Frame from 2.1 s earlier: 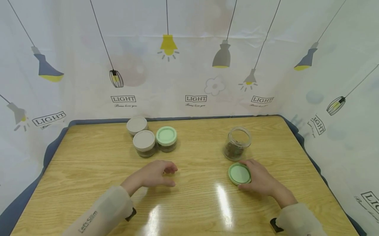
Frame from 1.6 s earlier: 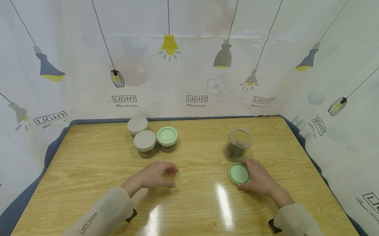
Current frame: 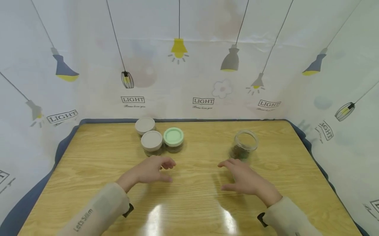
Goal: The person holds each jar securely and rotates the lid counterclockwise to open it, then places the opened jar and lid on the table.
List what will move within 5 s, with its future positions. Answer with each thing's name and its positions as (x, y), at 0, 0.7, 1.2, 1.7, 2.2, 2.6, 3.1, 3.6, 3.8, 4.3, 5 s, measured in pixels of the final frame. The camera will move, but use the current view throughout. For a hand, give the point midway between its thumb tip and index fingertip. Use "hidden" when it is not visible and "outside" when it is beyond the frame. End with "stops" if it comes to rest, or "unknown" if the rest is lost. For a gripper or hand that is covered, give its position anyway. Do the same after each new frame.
small glass jar with dark contents: (174, 147) (174, 147) (174, 147) (177, 146) (177, 145) (178, 145) (178, 145) (182, 145) (183, 145) (185, 145) (191, 143)
green jar lid: (174, 136) (174, 136) (174, 136) (177, 136) (178, 136) (178, 136) (178, 136) (181, 135) (183, 136) (184, 135) (190, 133)
left hand: (176, 169) (174, 142) (183, 132) (182, 136) (180, 139) (180, 139) (181, 138) (181, 137) (182, 137) (183, 139) (190, 136)
right hand: (218, 173) (211, 173) stops

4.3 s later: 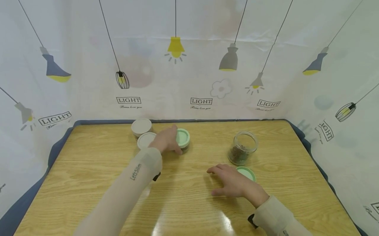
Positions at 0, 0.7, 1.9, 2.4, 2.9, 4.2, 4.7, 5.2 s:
small glass jar with dark contents: (182, 147) (189, 145) (189, 154) (190, 167) (190, 173) (191, 177) stops
green jar lid: (182, 137) (188, 134) (190, 143) (192, 157) (191, 164) (198, 171) (198, 172) (198, 176)
left hand: (180, 141) (188, 137) (192, 145) (193, 159) (194, 165) (200, 172) (200, 173) (200, 176)
right hand: (208, 179) (210, 178) (212, 178) (213, 178) (215, 175) (195, 166) (194, 169) (192, 174)

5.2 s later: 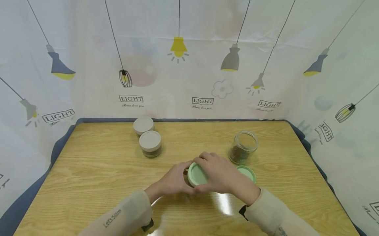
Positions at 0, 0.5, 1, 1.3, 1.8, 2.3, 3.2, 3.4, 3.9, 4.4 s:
right hand: (193, 172) (196, 166) (196, 168) (195, 168) (195, 171) (196, 162) (196, 168) (194, 169) (194, 164) (195, 166)

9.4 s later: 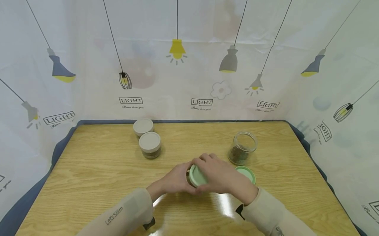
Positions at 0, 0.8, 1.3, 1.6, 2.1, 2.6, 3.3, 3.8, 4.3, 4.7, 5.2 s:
small glass jar with dark contents: (194, 178) (194, 178) (194, 178) (195, 179) (195, 179) (195, 179) (194, 176) (195, 169) (201, 162) (207, 157) (212, 155)
green jar lid: (201, 174) (201, 174) (201, 173) (201, 175) (202, 177) (202, 175) (205, 173) (211, 177) (217, 182) (222, 185) (224, 187)
left hand: (203, 175) (204, 175) (204, 174) (203, 175) (204, 176) (205, 178) (203, 173) (202, 169) (204, 161) (210, 156) (214, 154)
right hand: (194, 174) (195, 167) (194, 170) (194, 174) (193, 176) (195, 174) (198, 171) (205, 172) (211, 178) (215, 181) (216, 182)

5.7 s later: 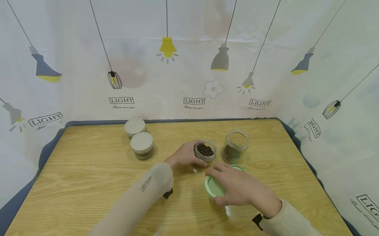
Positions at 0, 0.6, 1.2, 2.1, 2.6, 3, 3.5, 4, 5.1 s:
green jar lid: (216, 186) (215, 187) (214, 187) (212, 186) (211, 185) (211, 183) (208, 182) (207, 180) (206, 183)
left hand: (206, 152) (206, 151) (206, 152) (197, 153) (191, 159) (186, 166) (178, 169) (175, 171) (174, 174)
right hand: (208, 183) (207, 183) (207, 184) (205, 182) (203, 181) (202, 180) (201, 178) (203, 174) (204, 177)

